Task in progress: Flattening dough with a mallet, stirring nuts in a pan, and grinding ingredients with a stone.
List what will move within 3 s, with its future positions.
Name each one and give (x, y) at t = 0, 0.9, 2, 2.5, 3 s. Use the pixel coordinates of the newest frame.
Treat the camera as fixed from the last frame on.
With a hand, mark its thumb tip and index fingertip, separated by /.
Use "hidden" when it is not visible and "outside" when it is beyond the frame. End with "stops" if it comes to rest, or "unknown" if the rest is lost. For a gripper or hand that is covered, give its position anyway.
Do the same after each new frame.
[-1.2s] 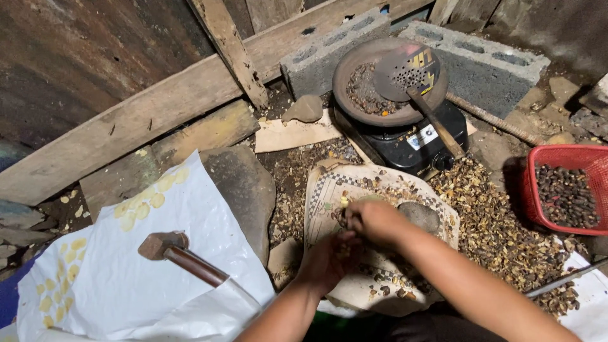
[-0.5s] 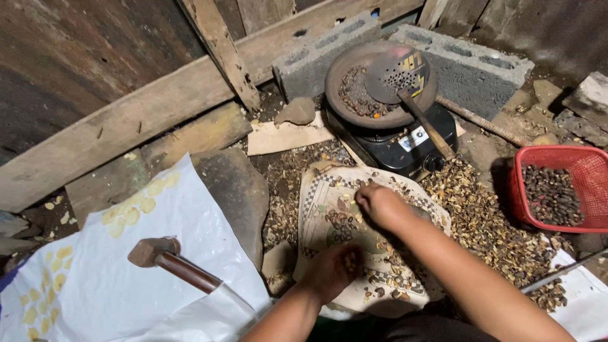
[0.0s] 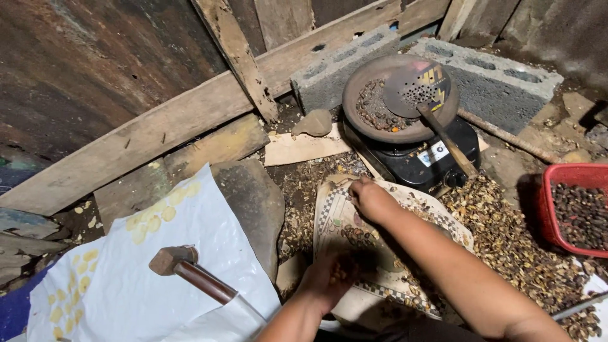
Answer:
handful of peeled yellow nuts: (338, 274) (321, 261) (338, 245) (331, 255) (319, 234)
left hand: (343, 257)/(352, 250) (321, 237)/(324, 239) (329, 233)/(342, 226) (331, 235)/(332, 237) (320, 219)/(325, 216)
right hand: (360, 199)/(355, 193) (369, 201)/(367, 200) (362, 216)/(357, 213) (384, 212)/(384, 207) (345, 208)/(343, 203)

